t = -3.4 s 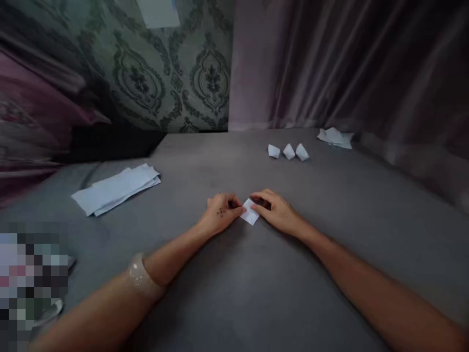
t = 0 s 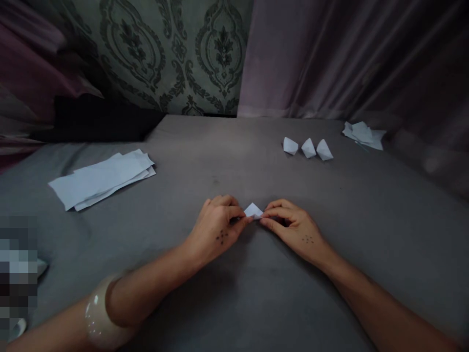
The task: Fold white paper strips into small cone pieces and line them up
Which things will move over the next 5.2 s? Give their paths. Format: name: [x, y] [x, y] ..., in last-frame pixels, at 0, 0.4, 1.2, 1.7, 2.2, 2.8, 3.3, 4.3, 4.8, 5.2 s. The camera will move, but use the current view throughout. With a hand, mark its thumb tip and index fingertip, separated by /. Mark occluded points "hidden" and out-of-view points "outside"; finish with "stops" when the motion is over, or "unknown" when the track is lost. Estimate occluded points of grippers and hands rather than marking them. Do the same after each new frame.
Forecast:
left hand: [250, 217]/[248, 222] [251, 216]/[248, 223] [249, 210]/[240, 218] [248, 210]/[240, 219] [247, 209]/[239, 219] [247, 209]/[242, 210] [255, 226]/[257, 223] [231, 227]/[238, 224] [230, 226]/[240, 224] [236, 223]/[240, 223]
right hand: [262, 219]/[258, 220] [263, 217]/[259, 222] [260, 211]/[264, 220] [260, 211]/[264, 220] [260, 210]/[265, 219] [264, 212]/[270, 218] [273, 217]/[257, 213] [251, 237]/[247, 220] [253, 238]/[251, 221] [265, 229]/[261, 233]

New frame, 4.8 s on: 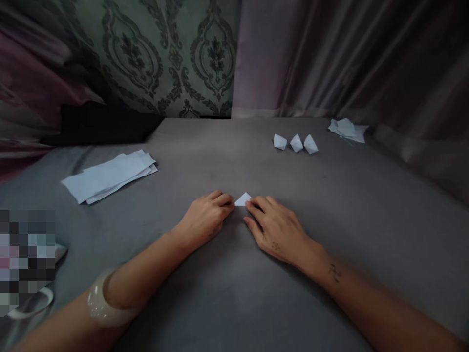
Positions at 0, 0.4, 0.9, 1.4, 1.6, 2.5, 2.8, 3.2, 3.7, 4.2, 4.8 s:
small folded white paper: [243, 200] [246, 201] [251, 198] [257, 212] [257, 198] [255, 196] [255, 196] [262, 204] [259, 217] [259, 217] [255, 207]
left hand: [227, 211]/[236, 209] [232, 207]/[236, 208] [249, 206]/[242, 206] [262, 210]/[257, 210] [255, 202]/[251, 205] [255, 203]/[253, 207] [254, 203]/[253, 206] [253, 198]/[258, 202] [257, 213]/[246, 225] [258, 219]/[252, 220] [256, 209]/[247, 203]
right hand: [247, 219]/[245, 206] [257, 211]/[255, 216] [255, 205]/[252, 196] [263, 205]/[260, 204] [271, 195]/[269, 191] [262, 202]/[261, 199] [259, 204]/[261, 202] [266, 202]/[255, 206] [264, 219]/[258, 226] [263, 214]/[260, 222] [258, 207]/[264, 207]

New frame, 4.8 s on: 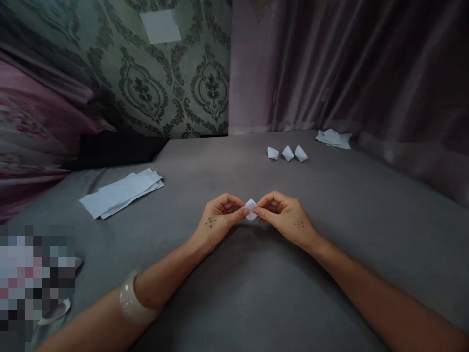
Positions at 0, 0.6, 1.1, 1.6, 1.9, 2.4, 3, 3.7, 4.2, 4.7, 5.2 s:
small folded white paper: [251, 209] [248, 213] [248, 211] [248, 208] [245, 210] [252, 214] [251, 211] [254, 200] stops
left hand: [251, 211]/[243, 207] [249, 204]/[248, 209] [249, 202]/[244, 209] [249, 202]/[245, 201] [248, 206]/[244, 200] [254, 207]/[254, 208] [256, 207]/[252, 205] [260, 202]/[257, 198] [259, 202]/[257, 198] [260, 203]/[258, 199] [255, 203]/[255, 198]
right hand: [253, 208]/[258, 209] [250, 208]/[247, 217] [245, 210]/[244, 225] [245, 206]/[246, 225] [249, 214]/[243, 207] [252, 207]/[250, 212] [254, 205]/[251, 205] [259, 197]/[254, 198] [258, 199]/[255, 200] [259, 199]/[256, 201] [262, 199]/[255, 197]

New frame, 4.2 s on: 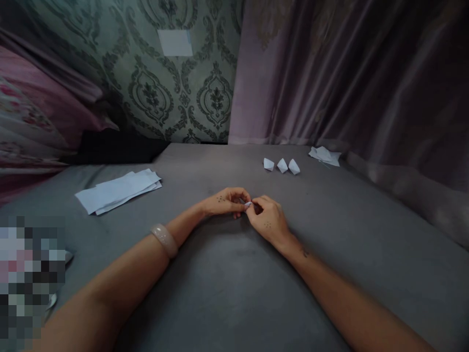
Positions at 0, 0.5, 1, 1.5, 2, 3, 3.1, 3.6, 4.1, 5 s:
left hand: [252, 208]/[251, 205] [253, 210]/[252, 205] [248, 209]/[249, 205] [242, 210]/[242, 207] [241, 213]/[246, 214] [245, 209]/[243, 208] [246, 207]/[243, 206] [248, 207]/[242, 205] [249, 206]/[242, 205] [250, 204]/[247, 201]
right hand: [252, 205]/[249, 207] [253, 206]/[249, 208] [255, 206]/[249, 203] [258, 206]/[252, 207] [261, 208]/[255, 206] [253, 210]/[252, 213] [254, 208]/[253, 211] [259, 208]/[259, 210] [258, 209]/[263, 213] [258, 210]/[255, 209]

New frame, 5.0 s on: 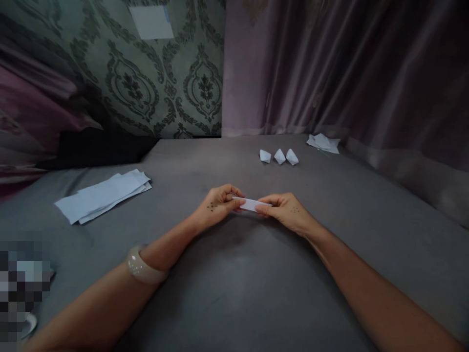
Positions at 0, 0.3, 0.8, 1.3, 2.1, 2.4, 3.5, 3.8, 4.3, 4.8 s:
small folded white paper: [251, 204] [248, 206] [242, 203] [240, 207] [247, 195] [243, 201] [240, 201] [245, 200] [246, 204] [249, 209]
left hand: [246, 202]/[243, 198] [246, 197]/[241, 199] [241, 191]/[237, 194] [241, 192]/[241, 191] [251, 197]/[248, 205] [242, 191]/[239, 201] [241, 188]/[241, 192] [243, 188]/[239, 194] [247, 195]/[243, 194] [250, 196]/[249, 196]
right hand: [255, 207]/[253, 206] [253, 207]/[253, 209] [248, 207]/[250, 214] [242, 220]/[241, 227] [243, 205]/[242, 215] [239, 210]/[237, 219] [237, 212]/[237, 222] [244, 211]/[243, 224] [244, 213]/[245, 220] [250, 208]/[249, 220]

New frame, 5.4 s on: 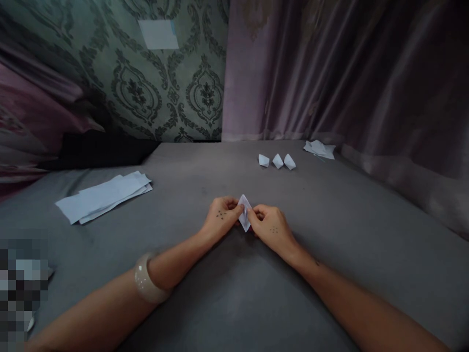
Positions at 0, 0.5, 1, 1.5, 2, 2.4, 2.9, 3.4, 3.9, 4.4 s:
small folded white paper: [245, 213] [249, 216] [251, 219] [251, 225] [240, 202] [242, 202] [246, 203] [247, 212] stops
left hand: [246, 206]/[248, 208] [248, 211]/[250, 217] [251, 210]/[252, 219] [248, 211]/[254, 212] [231, 195]/[236, 193] [232, 196]/[235, 192] [236, 202]/[245, 198] [239, 207]/[244, 213] [242, 205]/[247, 205] [245, 209]/[245, 215]
right hand: [248, 210]/[247, 222] [253, 204]/[247, 203] [251, 203]/[248, 206] [249, 207]/[241, 208] [243, 210]/[241, 211] [247, 211]/[244, 218] [252, 206]/[254, 214] [255, 215]/[257, 224] [250, 212]/[248, 220] [246, 210]/[246, 219]

